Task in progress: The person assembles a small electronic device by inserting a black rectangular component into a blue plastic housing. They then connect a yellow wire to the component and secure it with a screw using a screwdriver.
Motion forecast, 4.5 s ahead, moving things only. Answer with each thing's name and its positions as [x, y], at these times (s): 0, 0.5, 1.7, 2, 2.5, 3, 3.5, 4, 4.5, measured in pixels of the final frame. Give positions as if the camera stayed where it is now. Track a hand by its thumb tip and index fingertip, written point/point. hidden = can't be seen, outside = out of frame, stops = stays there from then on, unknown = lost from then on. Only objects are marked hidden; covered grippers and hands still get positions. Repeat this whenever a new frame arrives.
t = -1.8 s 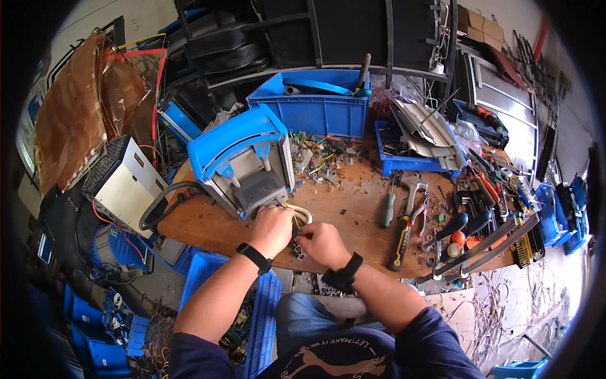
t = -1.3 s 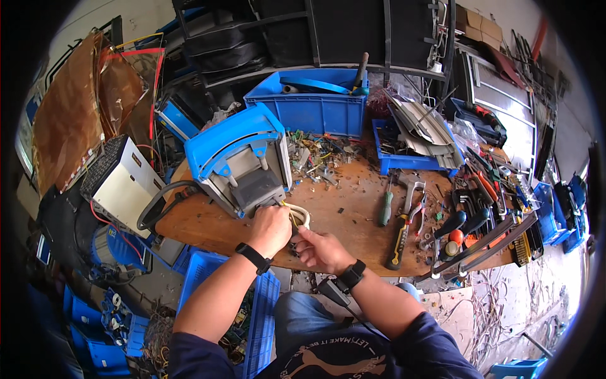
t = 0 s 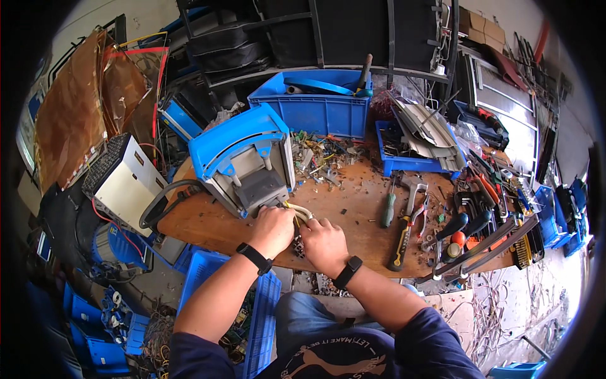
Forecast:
thin metal hex key: hidden hidden [311, 260] [289, 261] [241, 302] hidden hidden hidden hidden
left hand: [289, 221]/[289, 222] [292, 221]/[293, 220] [303, 260]/[307, 261] [301, 263]/[311, 270] [255, 303]/[259, 311] [292, 301]/[290, 303] [305, 301]/[302, 302] [301, 307]/[299, 307] [276, 290]/[280, 294]
right hand: [307, 240]/[307, 235] [304, 226]/[294, 240] [317, 262]/[312, 274] [317, 276]/[309, 280] [357, 299]/[351, 295] [372, 305]/[367, 298] [371, 308]/[367, 299] [344, 304]/[342, 297] [294, 300]/[292, 290]

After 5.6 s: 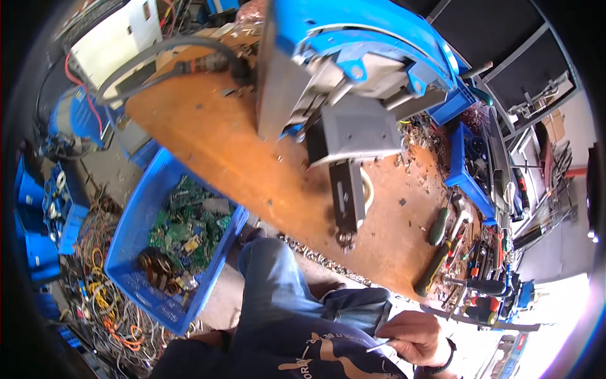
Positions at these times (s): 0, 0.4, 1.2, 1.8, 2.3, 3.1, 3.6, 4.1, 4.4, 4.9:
thin metal hex key: [381, 346] [400, 298] [364, 297] [397, 213] [366, 202] [345, 202] [340, 204] [341, 204] [343, 202] hidden
left hand: [249, 320]/[249, 318] [254, 298]/[251, 298] [208, 289]/[207, 283] [364, 279]/[361, 269] [320, 216]/[316, 213] [354, 221]/[358, 187] [354, 227]/[351, 189] [352, 228]/[352, 187] [347, 219]/[354, 191] [340, 197]/[335, 196]
right hand: [384, 343]/[381, 333] [409, 315]/[400, 299] [383, 311]/[381, 304] [397, 243]/[376, 253] [365, 220]/[347, 241] [356, 215]/[338, 236] [348, 214]/[332, 233] [349, 215]/[331, 233] [348, 214]/[330, 238] [345, 210]/[330, 233]

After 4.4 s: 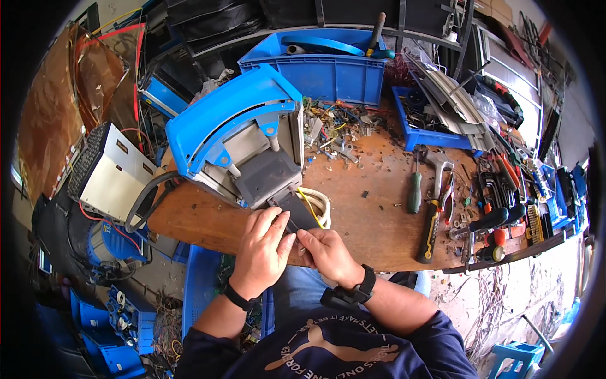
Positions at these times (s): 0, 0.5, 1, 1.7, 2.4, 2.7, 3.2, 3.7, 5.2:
left hand: [292, 235]/[288, 215] [289, 222]/[288, 223] [286, 219]/[286, 222] [291, 218]/[289, 220] [292, 224]/[291, 225] [296, 225]/[293, 228] [287, 225]/[286, 227] [290, 223]/[288, 224] [205, 172]/[200, 161]
right hand: [301, 231]/[301, 253] [299, 229]/[302, 249] [299, 244]/[303, 259] [308, 249]/[317, 247] [307, 234]/[307, 254] [304, 235]/[309, 249] [303, 249]/[311, 247] [306, 235]/[303, 252] [295, 235]/[303, 253]

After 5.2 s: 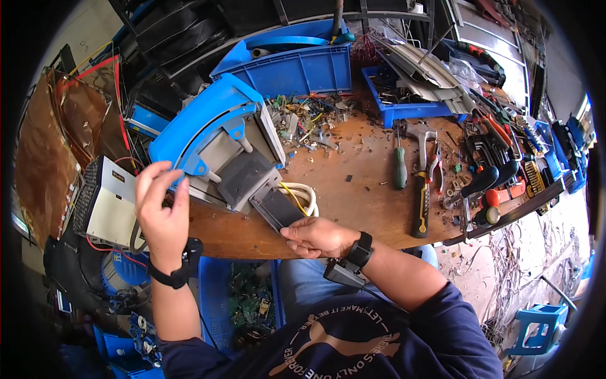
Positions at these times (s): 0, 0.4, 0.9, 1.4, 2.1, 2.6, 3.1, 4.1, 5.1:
thin metal hex key: [270, 217] [279, 226] [291, 209] [291, 208] [292, 204] hidden hidden hidden hidden
left hand: [185, 183]/[179, 175] [174, 163]/[164, 156] [177, 145]/[164, 134] [177, 159]/[166, 146] [276, 211]/[282, 201] [291, 213]/[293, 206] [294, 214]/[294, 205] [297, 212]/[298, 204] [290, 211]/[295, 202]
right hand: [282, 229]/[293, 245] [289, 235]/[301, 253] [295, 222]/[308, 239] [296, 220]/[312, 237] [298, 214]/[310, 232] [297, 225]/[311, 226] [313, 213]/[311, 233] [310, 226]/[312, 230] [311, 212]/[317, 222]

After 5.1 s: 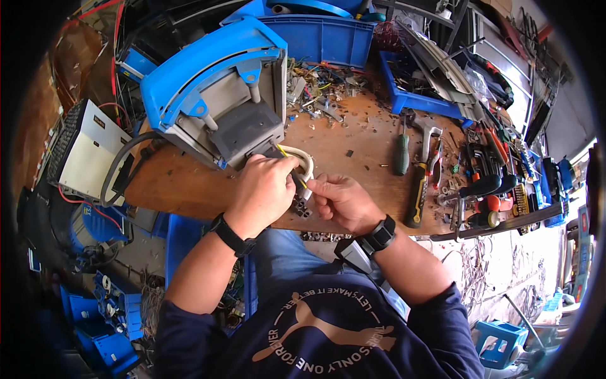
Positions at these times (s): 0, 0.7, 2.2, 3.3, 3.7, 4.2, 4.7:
left hand: [287, 176]/[295, 167] [296, 174]/[296, 169] [293, 174]/[297, 163] [289, 174]/[294, 164] [288, 176]/[292, 167] [287, 180]/[292, 170] [287, 174]/[298, 150]
right hand: [310, 180]/[314, 192] [310, 181]/[303, 201] [321, 176]/[303, 195] [313, 191]/[316, 188] [300, 182]/[300, 192] [295, 185]/[302, 186] [309, 186]/[316, 189]

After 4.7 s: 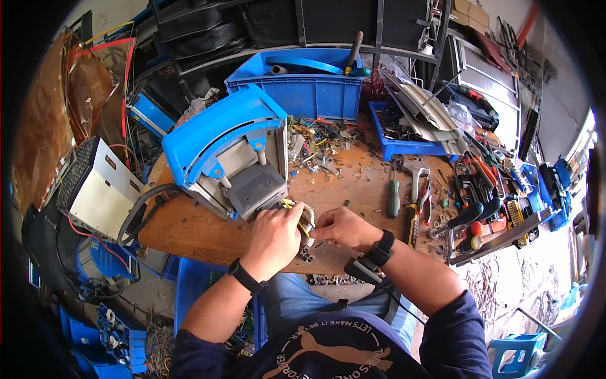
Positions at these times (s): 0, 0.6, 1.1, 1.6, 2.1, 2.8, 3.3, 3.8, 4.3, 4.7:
thin metal hex key: hidden [323, 225] [339, 241] [339, 261] [336, 271] [353, 261] [321, 250] [295, 220] [229, 262] [241, 279]
left hand: [291, 225]/[300, 204] [310, 213]/[319, 194] [326, 230]/[333, 220] [322, 246]/[324, 241] [316, 259]/[319, 253] [302, 170]/[311, 152] [243, 249]/[242, 240] [264, 269]/[262, 265] [231, 256]/[261, 245] [229, 266]/[247, 262]
right hand: [310, 235]/[317, 237] [325, 246]/[329, 251] [342, 266]/[347, 268] [346, 280]/[354, 284] [344, 289]/[352, 293] [359, 283]/[361, 287] [334, 262]/[335, 264] [304, 233]/[305, 238] [268, 261]/[271, 260] [288, 204]/[291, 211]

